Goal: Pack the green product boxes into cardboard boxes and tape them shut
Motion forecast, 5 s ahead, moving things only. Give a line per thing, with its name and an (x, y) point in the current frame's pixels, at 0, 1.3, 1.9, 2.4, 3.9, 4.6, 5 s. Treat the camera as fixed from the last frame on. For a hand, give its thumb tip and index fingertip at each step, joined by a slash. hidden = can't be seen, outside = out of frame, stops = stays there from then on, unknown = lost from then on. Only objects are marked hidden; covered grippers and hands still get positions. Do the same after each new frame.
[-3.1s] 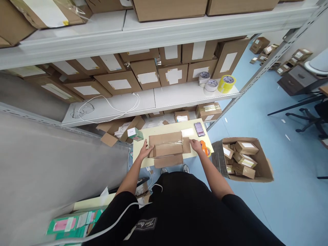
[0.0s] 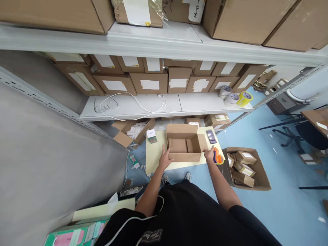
brown cardboard shipping box: (183, 145) (189, 155) (186, 199) outside hidden outside outside
left hand: (174, 161)/(171, 148) (183, 177)/(184, 176) (187, 222)/(188, 218) outside unknown
right hand: (205, 148)/(208, 145) (200, 150)/(197, 148) (193, 171)/(187, 161) outside outside outside outside

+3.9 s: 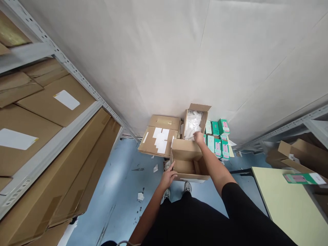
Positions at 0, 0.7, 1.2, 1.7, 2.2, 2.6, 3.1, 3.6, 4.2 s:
brown cardboard shipping box: hidden (191, 172) (249, 203) outside outside outside outside stops
green product box: (304, 178) (304, 178) (304, 178) (304, 178) (304, 178) (304, 178) (301, 173) (296, 167) outside
crumpled white packing paper: hidden (194, 163) (232, 193) (298, 241) (311, 226) (321, 208) (327, 212) (327, 212) hidden
right hand: (196, 137)/(193, 135) (197, 168)/(197, 166) (254, 208)/(249, 201) outside outside outside (327, 176)/(321, 177) (327, 174)/(319, 173) unknown

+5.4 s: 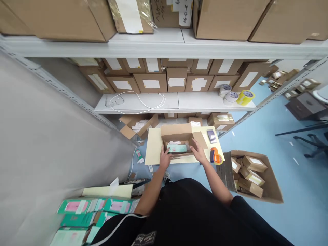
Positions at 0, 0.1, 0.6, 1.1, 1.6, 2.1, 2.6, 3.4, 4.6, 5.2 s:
brown cardboard shipping box: (178, 142) (178, 145) (175, 172) (169, 204) outside outside outside outside (185, 183) (179, 145)
green product box: (177, 148) (176, 151) (175, 174) (174, 197) outside outside outside outside (185, 182) (182, 152)
crumpled white packing paper: (175, 143) (174, 145) (170, 171) (165, 201) outside outside outside hidden hidden hidden
crumpled white packing paper: hidden hidden hidden hidden hidden hidden outside outside (187, 183) (180, 146)
left hand: (171, 156)/(172, 158) (171, 160)/(173, 162) (174, 194)/(175, 194) (173, 228)/(175, 226) outside outside outside outside (182, 207)/(183, 206) (172, 159)/(174, 159)
right hand: (190, 146)/(191, 139) (191, 147)/(191, 138) (187, 169)/(182, 160) (185, 191)/(178, 180) outside outside outside outside (197, 171)/(192, 162) (193, 149)/(193, 142)

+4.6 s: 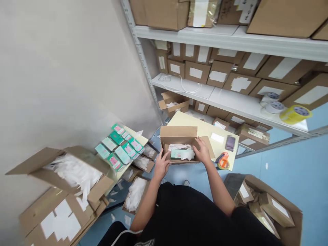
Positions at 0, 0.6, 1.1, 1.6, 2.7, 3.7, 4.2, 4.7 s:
brown cardboard shipping box: (180, 146) (192, 126) (193, 129) (195, 126) (194, 125) (193, 127) (197, 130) (197, 131)
green product box: (181, 154) (192, 135) (195, 133) (195, 133) hidden hidden hidden hidden
crumpled white packing paper: (181, 149) (192, 126) (195, 123) (195, 123) (195, 123) hidden hidden hidden
left hand: (169, 163)/(171, 164) (181, 134)/(182, 135) (179, 131)/(177, 122) (179, 127)/(179, 126) (190, 116)/(192, 107) (187, 135)/(191, 124) (193, 137)/(196, 127) (193, 137)/(195, 127)
right hand: (194, 146)/(194, 138) (200, 132)/(204, 127) (207, 139)/(213, 138) (213, 139)/(215, 141) (203, 136)/(209, 136) (216, 147)/(222, 145) (217, 158)/(219, 158) (215, 158)/(217, 159)

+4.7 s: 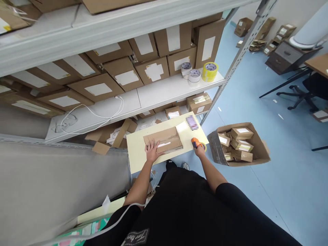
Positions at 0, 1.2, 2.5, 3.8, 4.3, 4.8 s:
orange and blue tape dispenser: (198, 144) (165, 142) (162, 147) (163, 143) (169, 142) (164, 138)
left hand: (164, 152)/(158, 141) (155, 143)/(159, 140) (154, 144)/(158, 146) (153, 139)/(157, 141) (134, 141)/(136, 142) (139, 146)/(140, 148)
right hand: (194, 147)/(196, 146) (165, 150)/(168, 144) (164, 152)/(166, 148) (164, 150)/(163, 140) (167, 145)/(170, 141) (162, 141)/(168, 137)

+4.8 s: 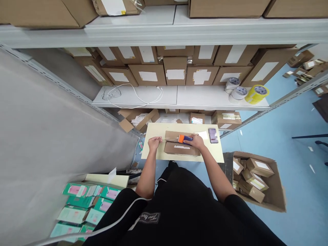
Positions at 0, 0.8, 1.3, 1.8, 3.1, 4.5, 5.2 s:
orange and blue tape dispenser: (185, 139) (181, 138) (180, 138) hidden (183, 140) (207, 143) (207, 147)
left hand: (162, 137)/(162, 139) (163, 138)/(162, 140) (168, 139)/(165, 139) (169, 149)/(171, 131) (168, 153)/(171, 134) (171, 155)/(174, 135) (195, 158)/(199, 137)

